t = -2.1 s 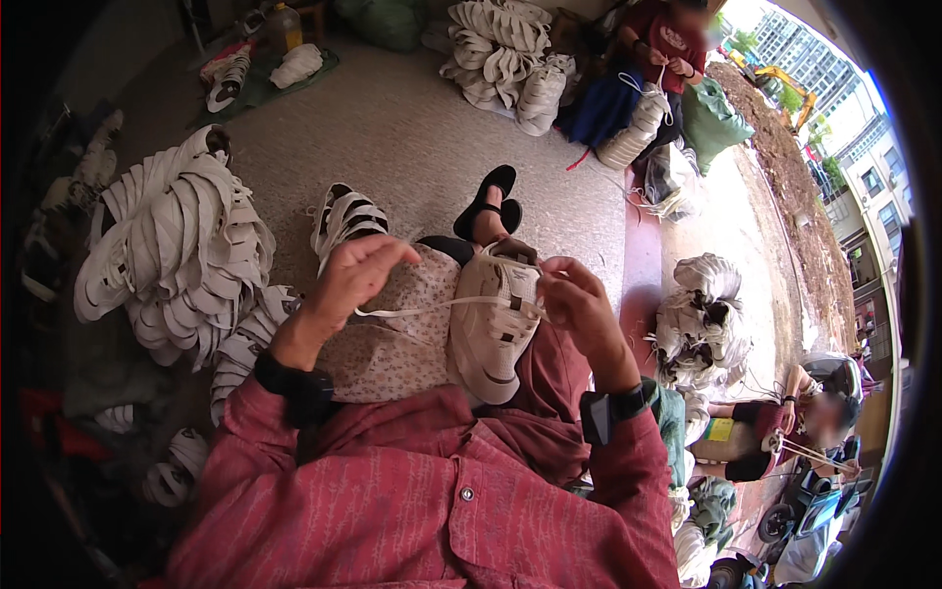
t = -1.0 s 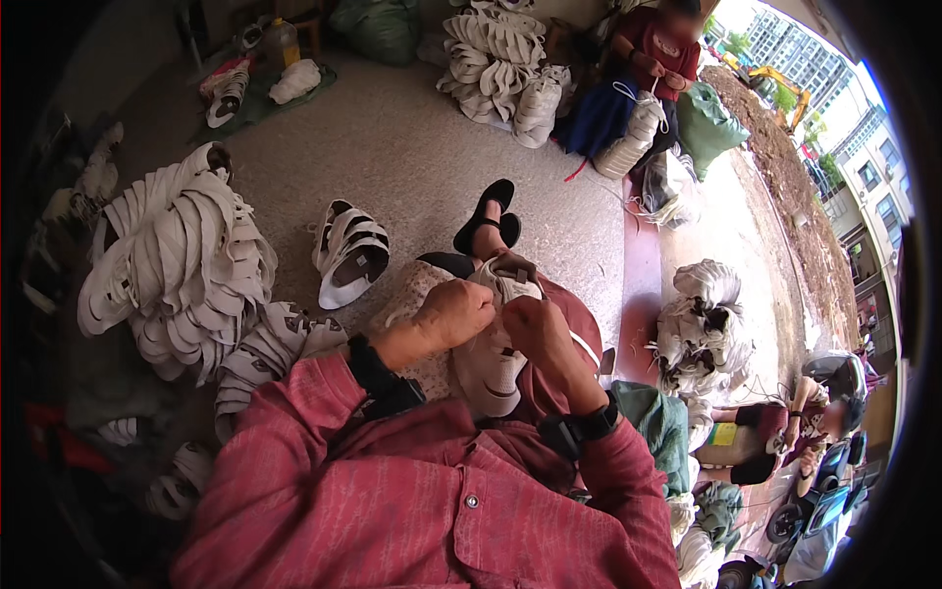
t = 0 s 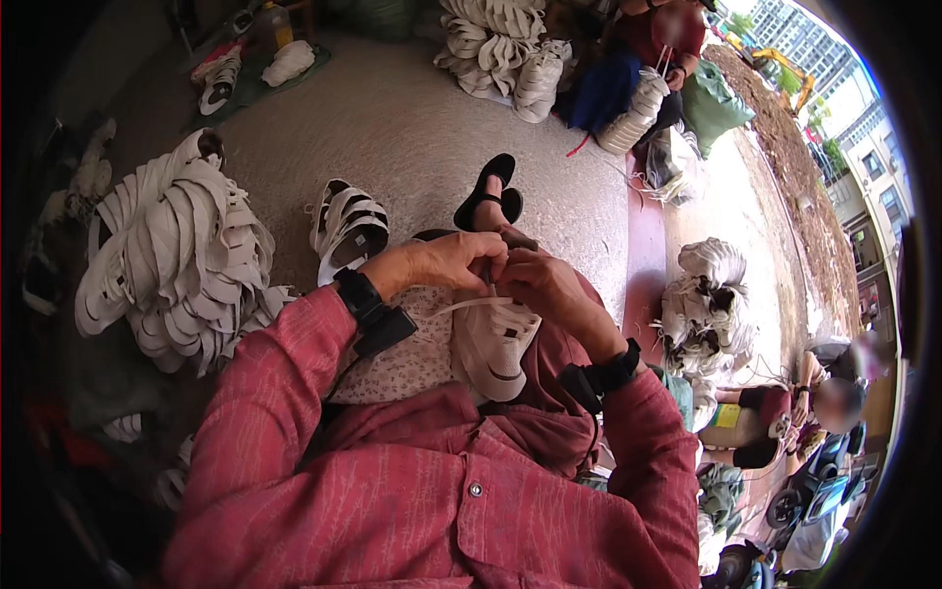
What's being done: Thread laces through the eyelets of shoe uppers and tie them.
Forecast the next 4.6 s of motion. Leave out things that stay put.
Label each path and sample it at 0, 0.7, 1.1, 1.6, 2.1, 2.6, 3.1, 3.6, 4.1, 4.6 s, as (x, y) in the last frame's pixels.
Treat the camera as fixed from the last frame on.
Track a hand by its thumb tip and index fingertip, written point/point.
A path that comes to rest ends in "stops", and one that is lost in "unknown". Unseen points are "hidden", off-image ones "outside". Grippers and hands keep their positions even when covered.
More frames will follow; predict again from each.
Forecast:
white shoelace: (497, 305) (530, 294) (541, 301) (521, 301) (522, 299) (514, 298) stops
left hand: (485, 296)/(496, 279) (500, 309)/(489, 305) (493, 320)/(476, 313) (500, 285)/(492, 278) (518, 293)/(534, 268) (510, 283)/(523, 272) (507, 287)/(514, 274) (526, 272)/(522, 274) (512, 272)/(517, 271) (403, 239)/(413, 238)
right hand: (509, 289)/(507, 283) (643, 236)/(639, 232) (638, 271)/(639, 263) (602, 292)/(597, 303) (583, 226)/(581, 248) (551, 266)/(556, 275) (574, 256)/(574, 260) (609, 259)/(605, 259) (615, 265)/(606, 264) (632, 299)/(624, 292)

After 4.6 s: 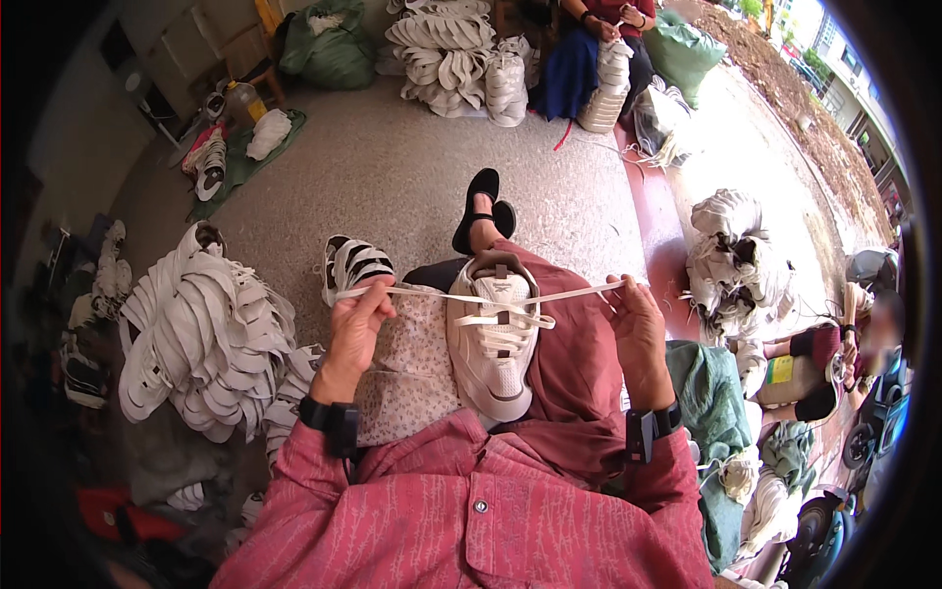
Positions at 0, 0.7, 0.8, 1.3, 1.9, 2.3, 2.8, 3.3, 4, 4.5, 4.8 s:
white shoelace: (500, 309) (500, 319) (500, 321) (498, 325) (501, 322) (502, 324) (502, 324) (513, 325) stops
left hand: (382, 286)/(393, 281) (374, 277)/(385, 271) (413, 285)/(423, 284) (451, 309)/(447, 310) (461, 303)/(452, 315) (466, 301)/(455, 315) (473, 300)/(463, 318) (513, 282)/(504, 276) (517, 313)/(520, 304) stops
right hand: (634, 284)/(624, 278) (622, 281)/(615, 281) (603, 280)/(596, 286) (555, 314)/(549, 321) (558, 303)/(558, 317) (555, 304)/(555, 319) (557, 303)/(556, 318) (554, 302)/(553, 317) (552, 305)/(548, 319) stops

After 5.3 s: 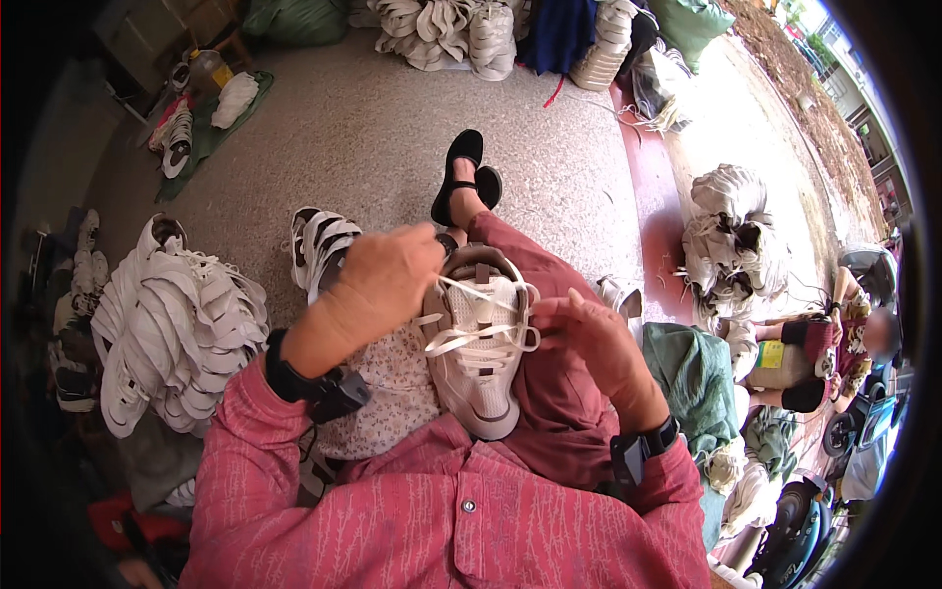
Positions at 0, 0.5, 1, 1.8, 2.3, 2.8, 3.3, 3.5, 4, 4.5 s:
left hand: (434, 277)/(430, 275) (412, 255)/(412, 245) (441, 318)/(457, 291) (463, 316)/(453, 293) (463, 341)/(460, 317) (463, 333)/(448, 324) (434, 349)/(430, 328) (445, 302)/(437, 292) (451, 322)/(443, 324) (436, 350)/(431, 341)
right hand: (576, 293)/(542, 308) (547, 325)/(540, 306) (510, 293)/(498, 284) (558, 248)/(552, 242) (551, 335)/(531, 316) (543, 356)/(533, 339) (536, 346)/(532, 337) (540, 338)/(534, 332) (540, 338)/(529, 329) (521, 348)/(518, 323)

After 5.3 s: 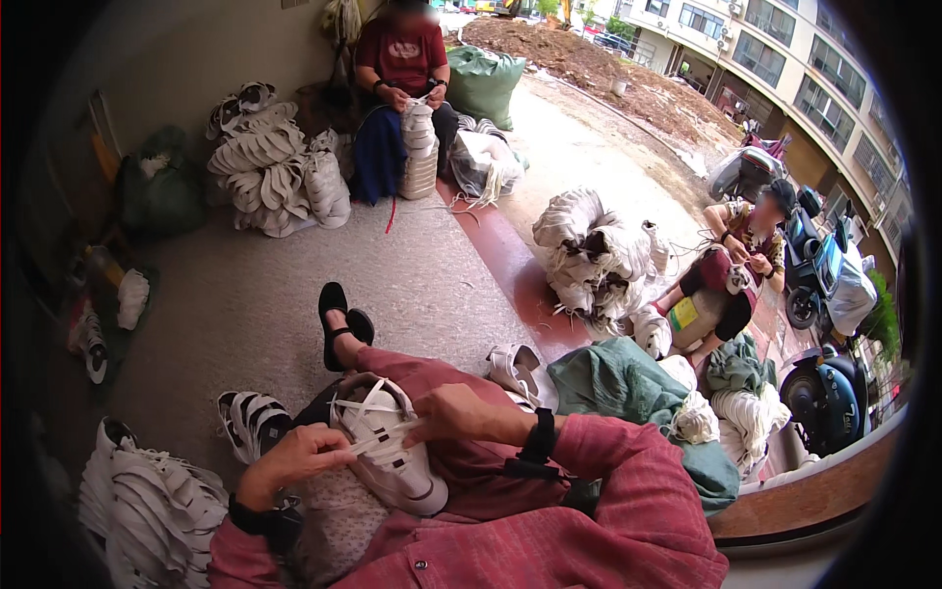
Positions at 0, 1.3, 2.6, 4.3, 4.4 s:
left hand: (352, 460)/(346, 459) (350, 394)/(354, 384) (344, 399)/(354, 384) (344, 396)/(343, 378) (334, 400)/(335, 380)
right hand: (412, 447)/(428, 422) (363, 384)/(368, 374) (359, 388)/(360, 385) (393, 344)/(362, 376) (394, 343)/(362, 376)

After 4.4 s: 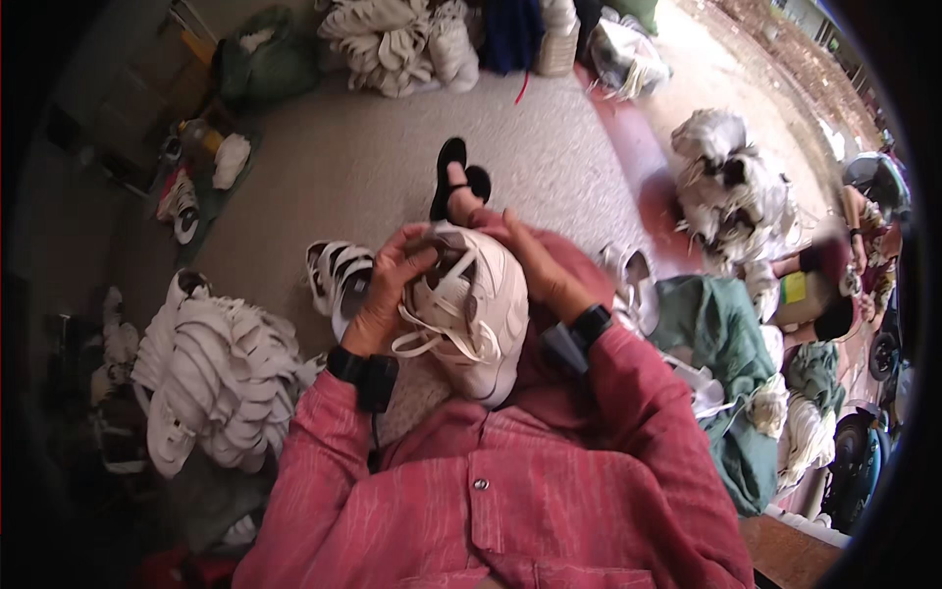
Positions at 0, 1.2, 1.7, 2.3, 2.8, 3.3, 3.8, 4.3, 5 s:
white laced shoe upper: (468, 312) (364, 336) (473, 325) hidden hidden hidden hidden hidden hidden
white shoelace: (445, 320) (322, 347) (476, 303) hidden hidden hidden hidden hidden hidden
white unlaced shoe upper: hidden (684, 347) (639, 330) (464, 318) (471, 325) stops
left hand: (428, 258)/(433, 238) (329, 266)/(359, 252) (467, 243)/(466, 241) (388, 262)/(405, 253) (435, 256)/(443, 231) (438, 278)/(448, 246) (436, 272)/(447, 245) (440, 267)/(450, 238) (433, 264)/(444, 240)
right hand: (507, 210)/(463, 241) (682, 263)/(691, 250) (639, 273)/(640, 255) (462, 232)/(450, 221) (446, 251)/(447, 246) (458, 254)/(455, 240) (462, 252)/(457, 237) (465, 248)/(457, 232) (459, 245)/(455, 237)

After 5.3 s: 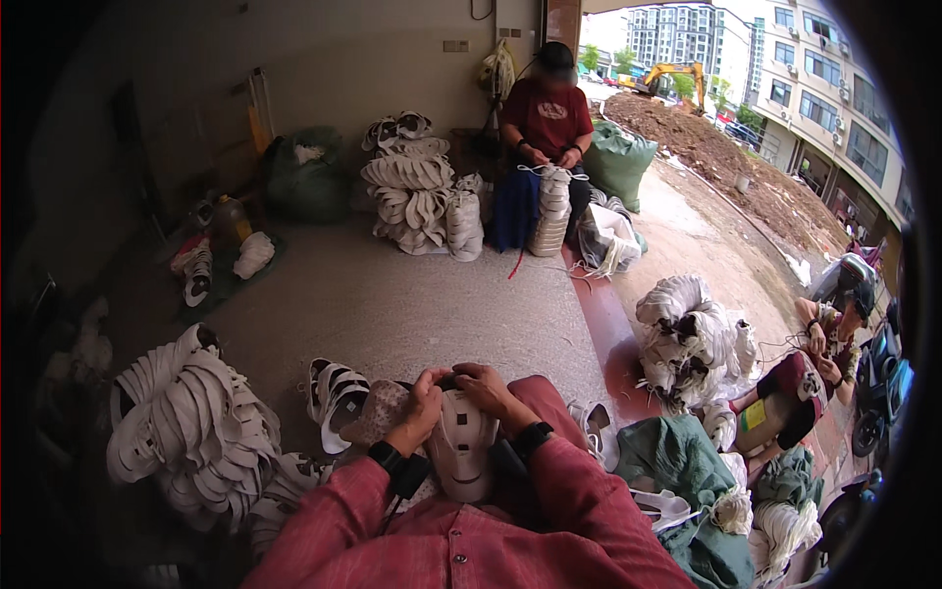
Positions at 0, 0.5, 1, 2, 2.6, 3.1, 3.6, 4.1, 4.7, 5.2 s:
bundle of white shoelaces: (732, 509) (732, 509) (732, 509) (732, 509) (732, 509) (732, 509) (732, 509) (732, 509) (732, 509) (691, 535)
left hand: (437, 392)/(446, 372) (444, 386)/(455, 370) (449, 381)/(458, 368) (475, 388)/(465, 388) (451, 376)/(459, 384) (441, 365)/(459, 370) (446, 366)/(448, 362) (443, 367)/(451, 362) (443, 366)/(447, 359) (440, 365)/(442, 359)
right hand: (459, 377)/(455, 370) (466, 373)/(463, 367) (469, 373)/(465, 365) (475, 374)/(466, 365) (469, 379)/(482, 361) (455, 391)/(474, 363) (520, 508)/(523, 472) (592, 534)/(572, 537) (725, 521)/(746, 498) (703, 547)/(702, 539)

